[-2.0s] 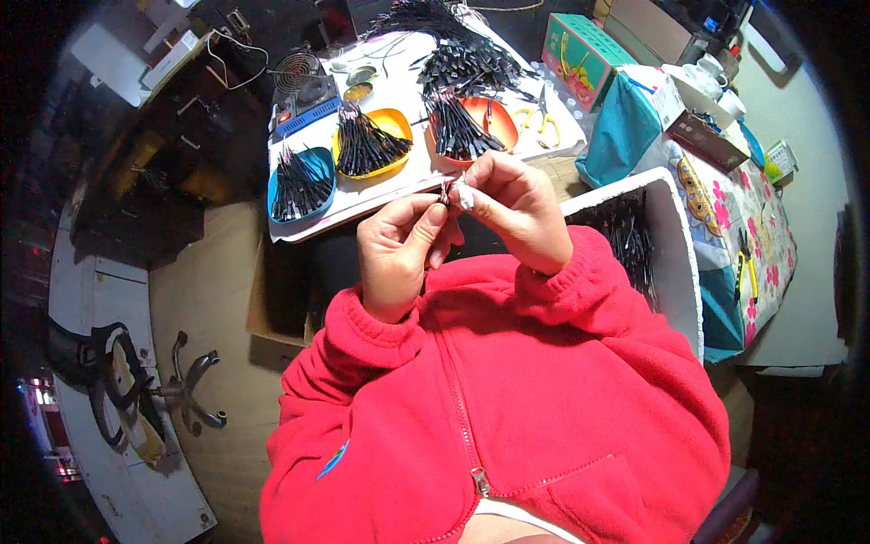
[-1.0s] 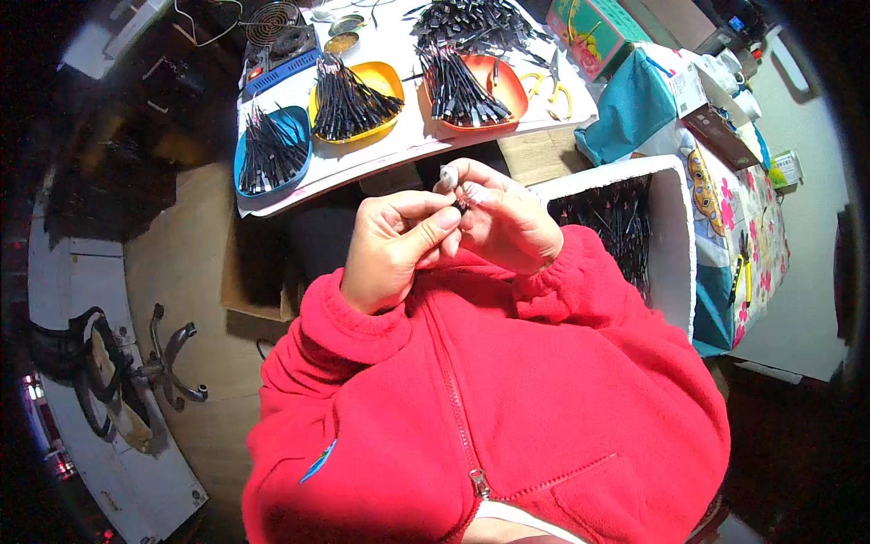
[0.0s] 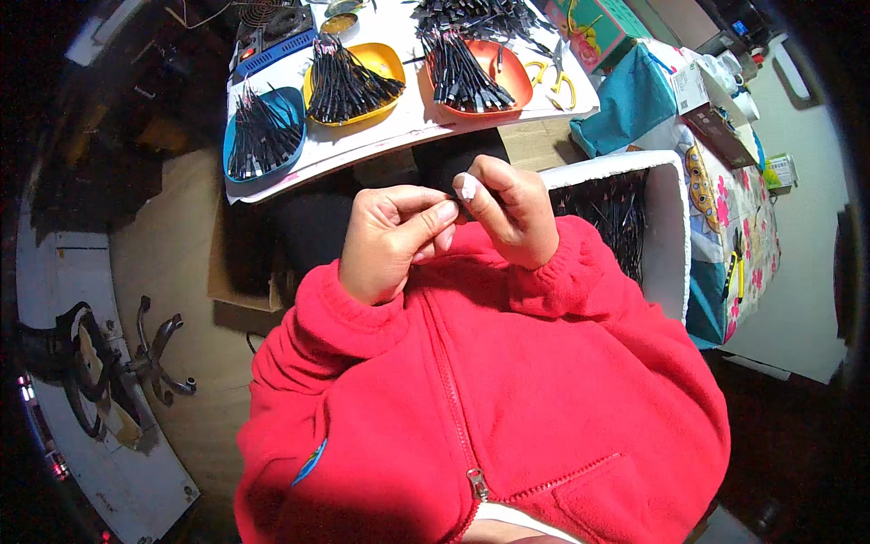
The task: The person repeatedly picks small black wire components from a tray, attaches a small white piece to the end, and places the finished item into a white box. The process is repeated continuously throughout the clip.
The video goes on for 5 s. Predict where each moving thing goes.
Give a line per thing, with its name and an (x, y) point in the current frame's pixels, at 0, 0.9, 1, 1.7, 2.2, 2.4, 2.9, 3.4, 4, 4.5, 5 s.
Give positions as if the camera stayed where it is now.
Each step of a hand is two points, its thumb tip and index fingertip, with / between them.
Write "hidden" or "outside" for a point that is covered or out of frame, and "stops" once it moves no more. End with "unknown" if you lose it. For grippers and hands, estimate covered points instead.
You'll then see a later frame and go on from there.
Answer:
black multi-lead cable bundle: (457, 203) (459, 210) (461, 212) (455, 212) (447, 238) (420, 233) (438, 233) (451, 240) (446, 186) (403, 93) outside
left hand: (450, 206)/(462, 210) (440, 231)/(445, 209) (432, 237)/(446, 205) (440, 224)/(450, 206) (435, 246)/(445, 234) (406, 238)/(419, 226) (417, 233)/(439, 222) (433, 243)/(440, 235) (433, 195)/(450, 181) (384, 106)/(399, 99) outside
right hand: (461, 187)/(472, 200) (473, 212)/(475, 207) (475, 206)/(469, 221) (471, 204)/(463, 212) (472, 245)/(467, 229) (508, 197)/(502, 183) (480, 242)/(461, 214) (476, 236)/(465, 236) (457, 184)/(466, 169) (416, 104)/(421, 72) (434, 56)/(424, 40)

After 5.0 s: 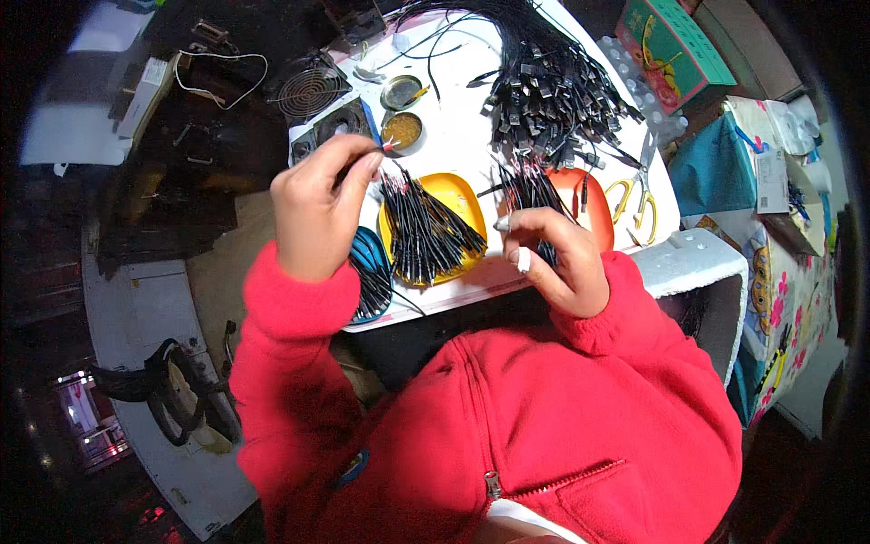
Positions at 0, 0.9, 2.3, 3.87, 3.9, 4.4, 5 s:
black multi-lead cable bundle: (383, 148) (403, 130) (336, 135) hidden hidden hidden hidden
left hand: (368, 165)/(368, 157) (398, 129)/(397, 125) (331, 134)/(328, 129) (422, 314)/(428, 303) (420, 313)/(425, 303) (338, 248)/(326, 258) (328, 276)/(329, 276)
right hand: (516, 254)/(505, 229) (507, 262)/(495, 253) (510, 295)/(499, 285) (704, 294)/(703, 292) (703, 290)/(702, 286) (658, 299)/(663, 303) (370, 254)/(376, 250)

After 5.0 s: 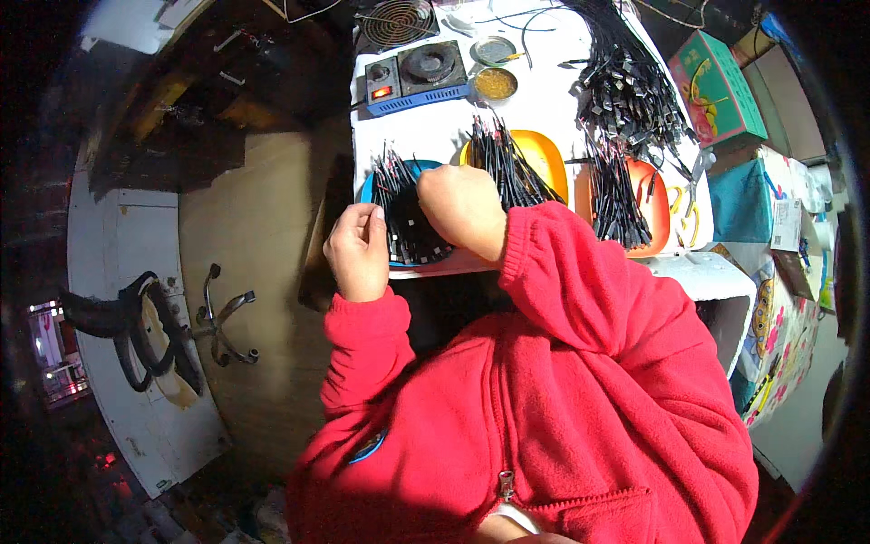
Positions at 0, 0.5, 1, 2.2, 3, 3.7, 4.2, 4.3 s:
short black connector cable: hidden (431, 199) (498, 240) (486, 218) (499, 237) (554, 260) (548, 261) (556, 268)
short black cable with slim plug: hidden hidden hidden (521, 153) (532, 215) (560, 259) (551, 262) (559, 268)
left hand: (378, 211)/(377, 211) (413, 188)/(414, 178) (492, 242)/(500, 236) (482, 223)/(489, 216) (486, 200)/(496, 195) (547, 270)/(549, 250) (539, 270)/(547, 261) (543, 276)/(555, 267)
right hand: (432, 196)/(438, 194) (442, 201)/(454, 201) (528, 217)/(522, 206) (520, 156)/(531, 159) (538, 187)/(542, 188) (585, 262)/(575, 254) (604, 261)/(608, 241) (594, 260)/(590, 238)

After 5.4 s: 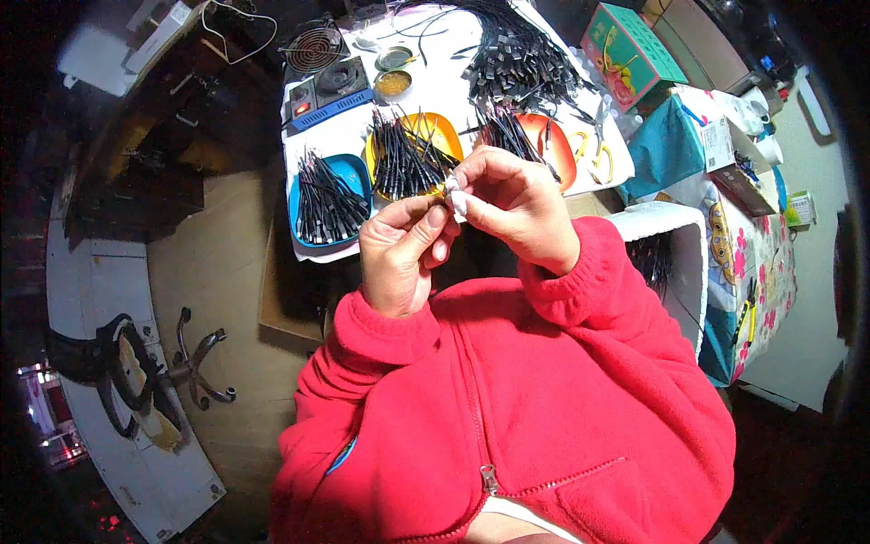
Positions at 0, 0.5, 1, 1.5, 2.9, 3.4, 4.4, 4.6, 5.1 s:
short black connector cable: (444, 201) (437, 199) (445, 202) (445, 208) (452, 221) (458, 206) (464, 188) (467, 190) (465, 197)
short black cable with silver plug: hidden hidden hidden hidden (515, 155) (494, 170) (480, 199) (472, 191) hidden
left hand: (433, 209)/(445, 201) (424, 210)/(439, 199) (435, 210)/(443, 200) (437, 216)/(441, 201) (449, 191)/(461, 189) (448, 173)/(458, 166) (455, 192)/(472, 187) (456, 195)/(471, 191) (460, 205)/(471, 214)
right hand: (459, 202)/(456, 188) (473, 193)/(455, 188) (455, 203)/(453, 193) (485, 170)/(475, 170) (519, 148)/(532, 149) (504, 167)/(515, 166) (484, 176)/(476, 178) (484, 178)/(474, 177) (503, 139)/(500, 148)

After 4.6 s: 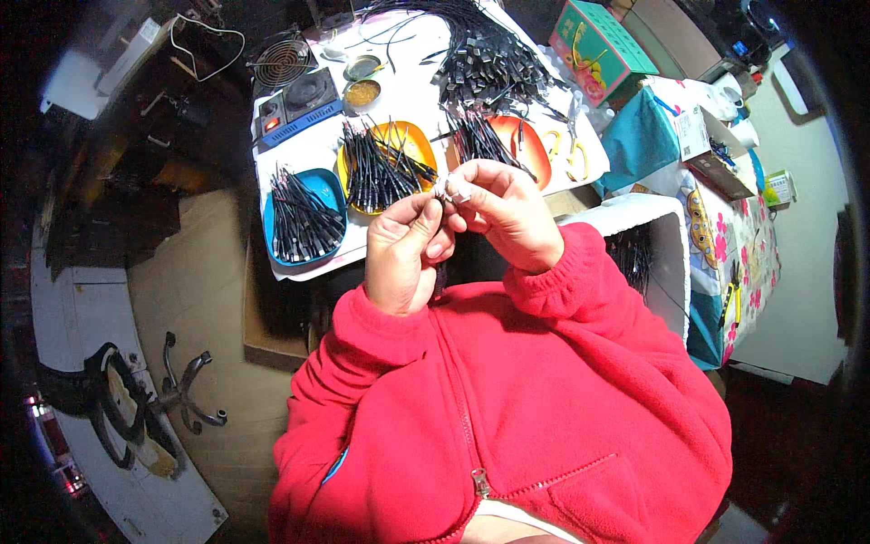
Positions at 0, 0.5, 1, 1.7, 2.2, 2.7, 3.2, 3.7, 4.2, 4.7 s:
short black connector cable: (442, 199) (440, 206) (414, 202) (380, 206) (332, 137) (411, 318) (459, 275) (471, 284) (469, 290) (467, 293)
long black USB cable: hidden hidden (500, 35) outside (379, 256) (455, 259) (466, 272) (475, 284) hidden hidden
left hand: (431, 204)/(447, 200) (436, 214)/(448, 222) (415, 208)/(427, 217) (371, 189)/(388, 190) (311, 115)/(335, 120) (415, 325)/(426, 323) (458, 284)/(471, 277) (469, 296)/(479, 288) (466, 299)/(475, 288) (463, 302)/(475, 297)
right hand: (459, 186)/(448, 185) (475, 143)/(473, 152) (499, 38)/(517, 35) outside (420, 295)/(420, 283) (456, 251)/(447, 242) (479, 281)/(481, 271) (492, 281)/(485, 271) (491, 292)/(485, 279) (489, 286)/(479, 287)

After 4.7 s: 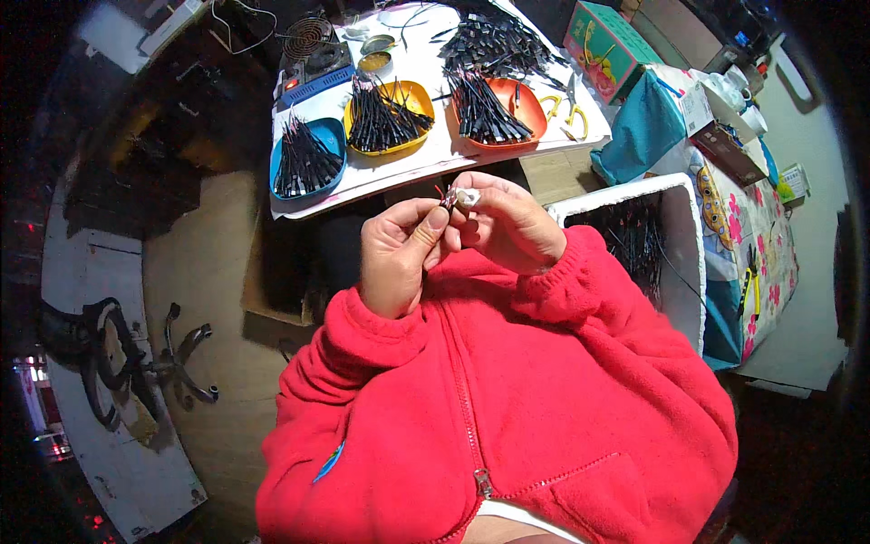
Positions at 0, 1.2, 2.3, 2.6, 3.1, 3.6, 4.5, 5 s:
short black connector cable: (446, 204) (458, 225) (458, 230) (456, 228) (456, 241) (469, 240) (464, 250) (449, 273)
left hand: (440, 211)/(456, 213) (451, 232)/(465, 240) (452, 232)/(465, 237) (450, 237)/(460, 241) (449, 246)/(459, 256) (463, 250)/(465, 251) (455, 257)/(461, 252) (435, 274)/(446, 272)
right hand: (469, 195)/(460, 199) (471, 210)/(461, 207) (465, 222)/(451, 214) (464, 194)/(471, 211) (496, 211)/(491, 188) (487, 242)/(488, 226) (489, 251)/(483, 233) (479, 261)/(477, 251)

